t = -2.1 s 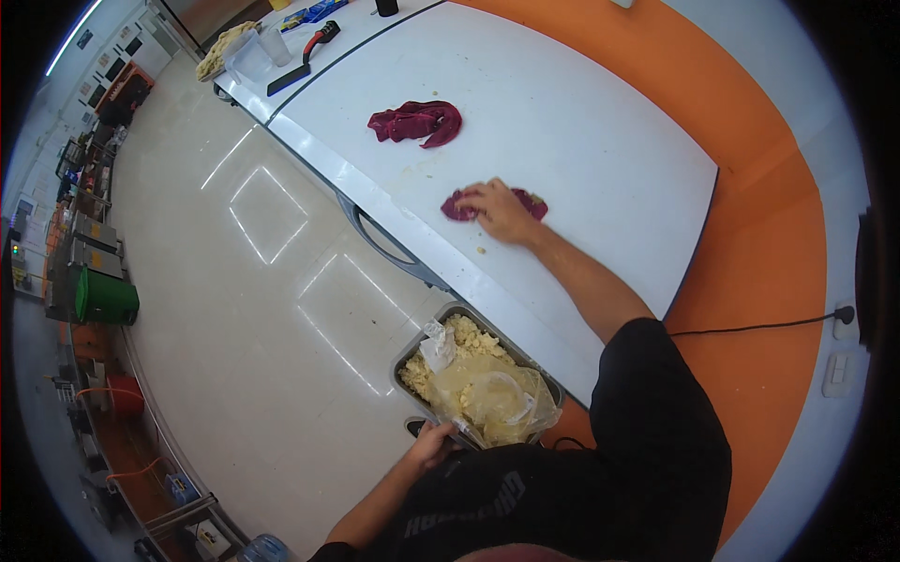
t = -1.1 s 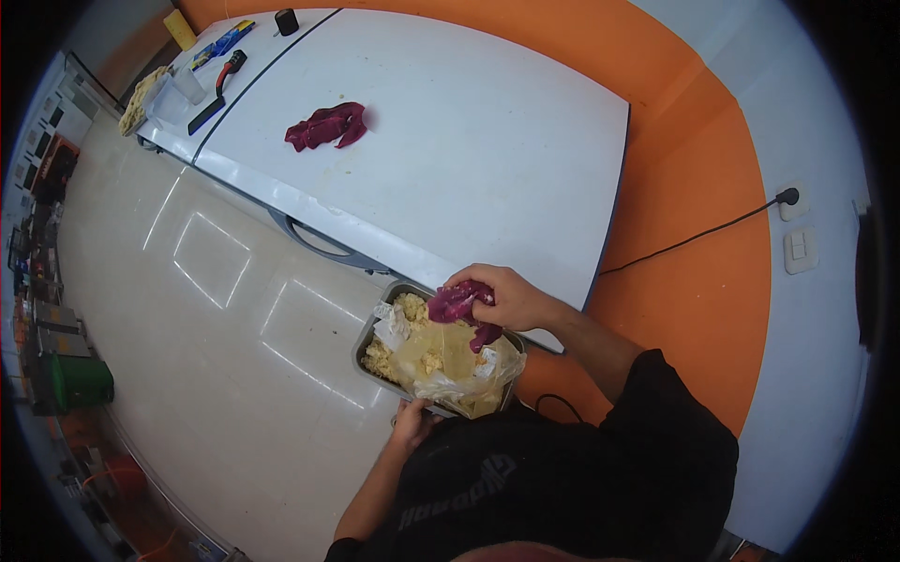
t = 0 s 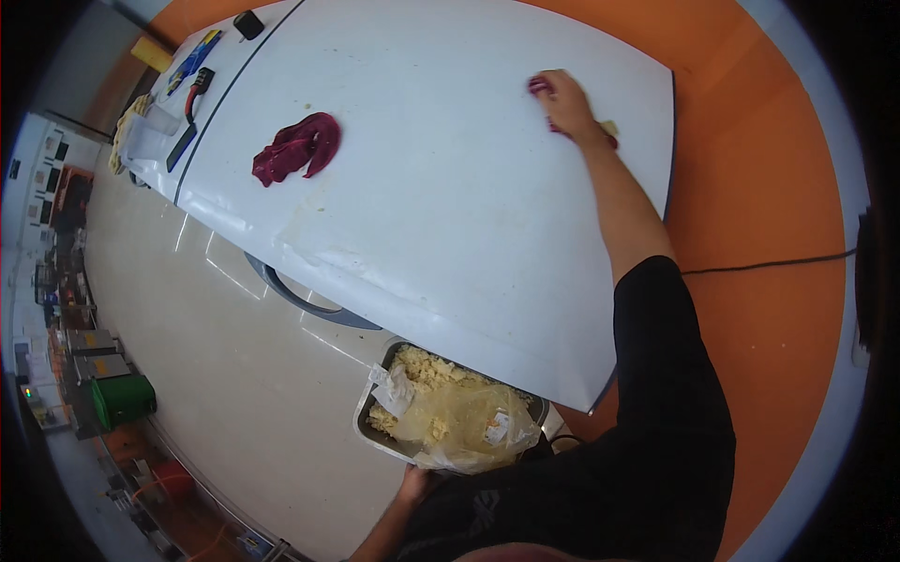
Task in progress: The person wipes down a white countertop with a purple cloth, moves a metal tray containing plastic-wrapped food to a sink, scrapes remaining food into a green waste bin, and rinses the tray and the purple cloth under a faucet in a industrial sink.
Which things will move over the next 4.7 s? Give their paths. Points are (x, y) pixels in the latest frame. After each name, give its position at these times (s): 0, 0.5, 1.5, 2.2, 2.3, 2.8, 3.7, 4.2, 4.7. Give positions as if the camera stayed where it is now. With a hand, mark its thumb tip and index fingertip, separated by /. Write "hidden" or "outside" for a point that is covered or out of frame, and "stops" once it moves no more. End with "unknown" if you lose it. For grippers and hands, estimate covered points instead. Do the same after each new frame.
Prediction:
purple cloth: (554, 107) (443, 393) (489, 343) (623, 94) (575, 78) (446, 352) (647, 301) (627, 271) (549, 274)
metal tray of food scraps and plastic wrap: (450, 412) (448, 399) (451, 400) (446, 416) (446, 419) (456, 399) (443, 385) (437, 388) (434, 387)
left hand: (438, 455)/(439, 438) (435, 448)/(441, 430) (436, 453)/(442, 432) (430, 457)/(434, 443) (429, 457)/(433, 443) (441, 446)/(445, 430) (438, 430)/(438, 408) (422, 430)/(425, 415) (413, 427)/(416, 410)
right hand: (542, 91)/(538, 82) (433, 393)/(421, 379) (488, 338)/(476, 327) (620, 81)/(625, 81) (570, 71)/(574, 65) (451, 353)/(442, 341) (665, 275)/(655, 261) (637, 242)/(636, 231) (549, 279)/(554, 264)

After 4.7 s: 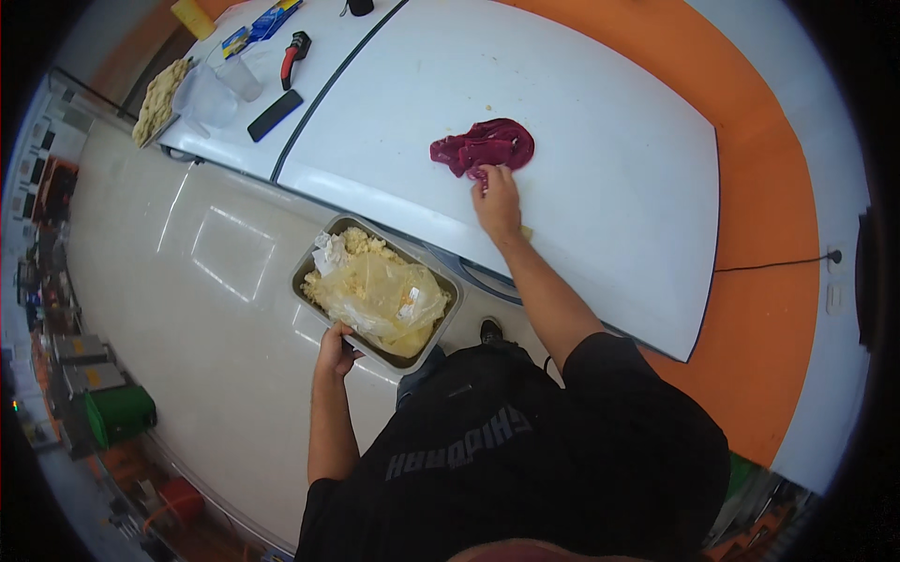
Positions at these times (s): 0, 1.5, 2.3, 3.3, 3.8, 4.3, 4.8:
purple cloth: (481, 178) (659, 165) (476, 185) (618, 185) (575, 149) (402, 252) (568, 202)
purple cloth: (484, 146) (631, 174) (650, 178) (650, 178) (650, 178) (523, 175) (671, 216)
right hand: (481, 183)/(484, 169) (647, 154)/(656, 158) (470, 177)/(471, 160) (625, 163)/(629, 156) (577, 152)/(580, 138) (411, 250)/(406, 232) (572, 180)/(574, 177)

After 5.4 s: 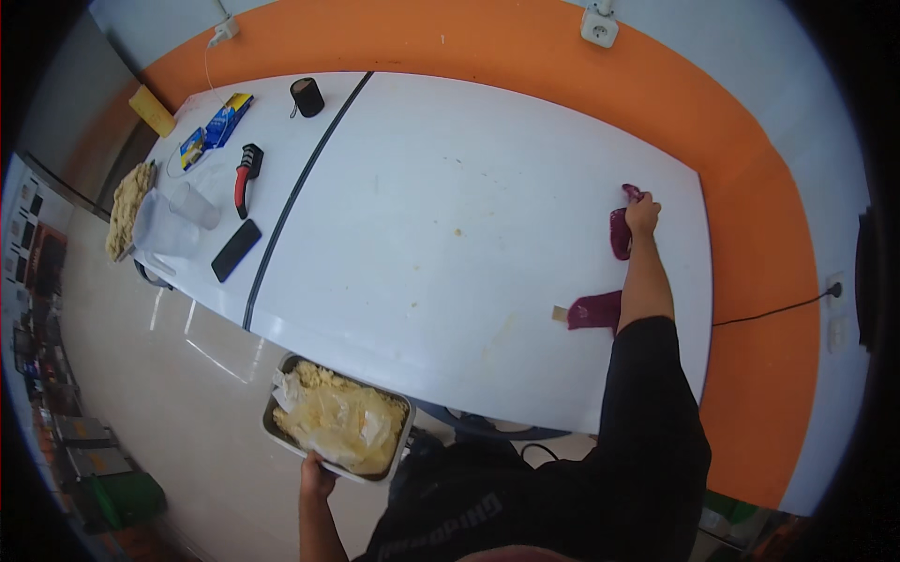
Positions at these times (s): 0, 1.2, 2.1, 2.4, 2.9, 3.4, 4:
purple cloth: (623, 223) (645, 236) (549, 192) (508, 274) (552, 189) (437, 300) (364, 371)
metal tray of food scraps and plastic wrap: (339, 417) (320, 425) (314, 426) (319, 424) (327, 425) (335, 417) (347, 413)
left hand: (323, 453)/(331, 440) (304, 444)/(318, 435) (293, 449)/(304, 439) (298, 447)/(309, 437) (303, 450)/(313, 443) (318, 453)/(325, 443) (337, 451)/(340, 436)
right hand: (632, 198)/(638, 197) (668, 230)/(661, 230) (549, 199)/(545, 196) (511, 261)/(509, 249) (550, 194)/(552, 190) (438, 283)/(440, 273) (361, 353)/(362, 341)

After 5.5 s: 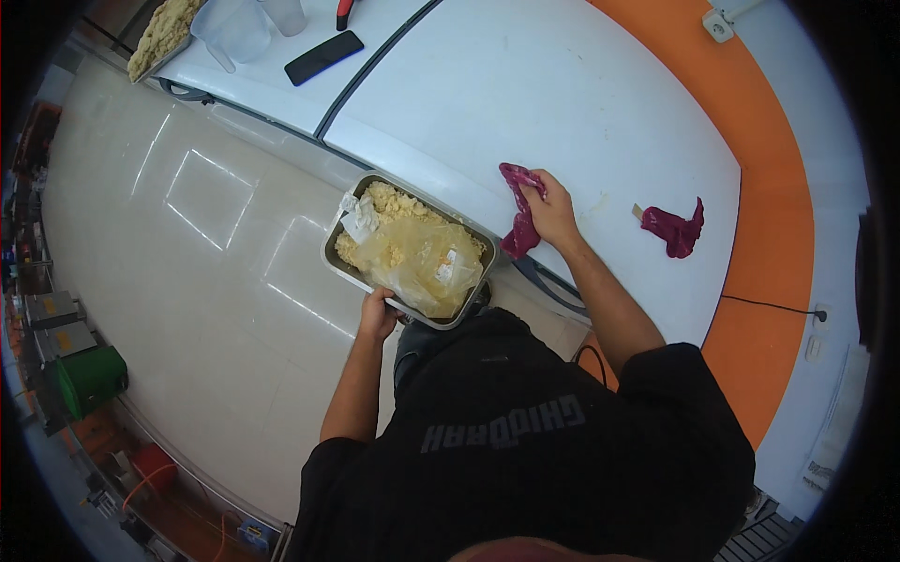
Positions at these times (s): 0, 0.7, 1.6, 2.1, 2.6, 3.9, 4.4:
purple cloth: (522, 208) (513, 183) (513, 121) (656, 190) (481, 236) (438, 282) (521, 410)
purple cloth: (674, 228) (674, 228) (674, 228) (674, 228) (674, 228) (437, 296) (521, 425)
metal tray of food scraps and plastic wrap: (411, 250) (399, 255) (385, 263) (396, 273) (394, 272) (387, 279) (354, 356)
left hand: (389, 291)/(395, 282) (376, 292)/(384, 281) (364, 301)/(369, 289) (373, 297)/(385, 292) (372, 294)/(385, 289) (358, 302)/(371, 295) (332, 370)/(349, 364)
right hand: (521, 186)/(521, 179) (497, 180)/(497, 170) (472, 108)/(468, 104) (656, 170)/(647, 172) (465, 235)/(463, 227) (436, 304)/(438, 285) (530, 413)/(533, 388)

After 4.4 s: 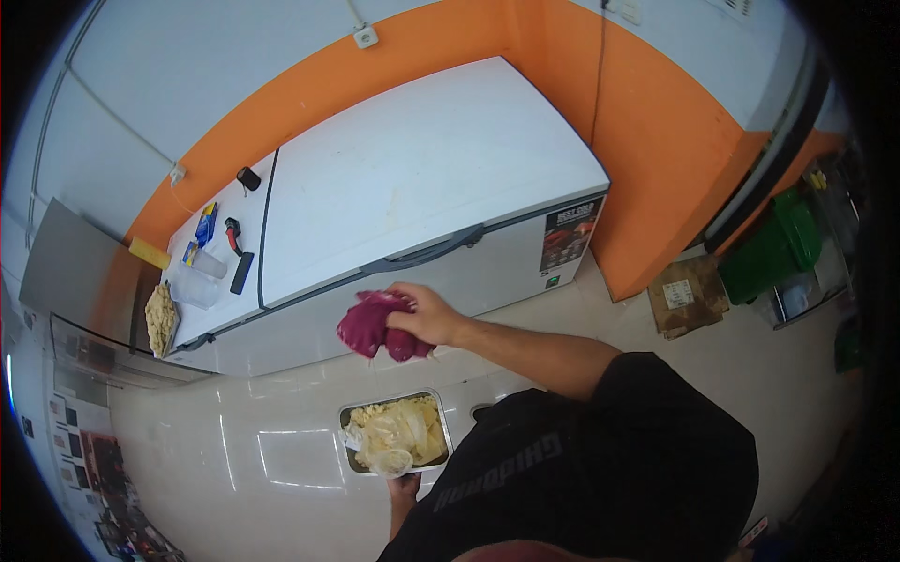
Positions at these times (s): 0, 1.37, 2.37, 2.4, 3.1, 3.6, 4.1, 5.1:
purple cloth: (391, 327) (759, 515) (843, 395) (838, 392) (853, 329) (851, 347) (848, 366) hidden
purple cloth: (368, 326) (759, 514) (842, 396) (837, 393) (852, 330) (850, 349) (847, 368) (850, 379)
metal tray of food scraps and plastic wrap: (395, 434) (781, 310) (801, 286) (799, 285) (800, 306) (805, 287) (806, 223) (800, 226)
left hand: (384, 453)/(399, 444) (776, 307)/(770, 312) (799, 292)/(796, 296) (799, 293)/(796, 296) (805, 322)/(798, 322) (810, 302)/(802, 302) (809, 240)/(804, 235) (798, 246)/(801, 226)
right hand: (390, 322)/(384, 308) (770, 511)/(763, 507) unknown

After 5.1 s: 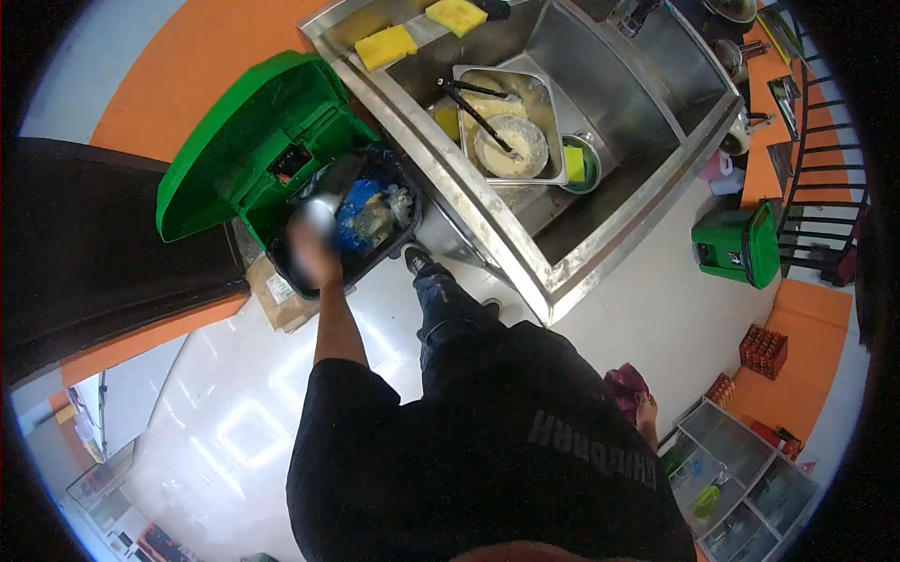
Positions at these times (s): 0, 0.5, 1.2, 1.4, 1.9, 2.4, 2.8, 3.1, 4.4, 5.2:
purple cloth: (626, 389) (618, 387) (619, 386) (620, 385) (627, 379) (627, 370) (693, 297) (727, 109) hidden hidden
purple cloth: (626, 389) (618, 387) (619, 386) (620, 385) (627, 379) (627, 370) (693, 297) (727, 109) hidden hidden
metal tray of food scraps and plastic wrap: (329, 201) (362, 228) (334, 203) (324, 206) (337, 212) (318, 216) (319, 210) (320, 209) (351, 224) (354, 194)
left hand: (318, 248)/(308, 215) (335, 247)/(327, 219) (322, 228)/(328, 218) (317, 232)/(317, 226) (314, 222)/(307, 235) (302, 213)/(296, 236) (293, 211)/(289, 236) (298, 216)/(292, 231) (334, 265)/(301, 256) (343, 223)/(339, 224)
right hand: (642, 391)/(638, 390) (636, 389)/(633, 387) (638, 386)/(635, 385) (641, 385)/(638, 385) (643, 380)/(641, 379) (649, 371)/(645, 370) (729, 284)/(713, 270) (785, 156)/(776, 146) (367, 201)/(344, 187) (388, 172)/(381, 137)

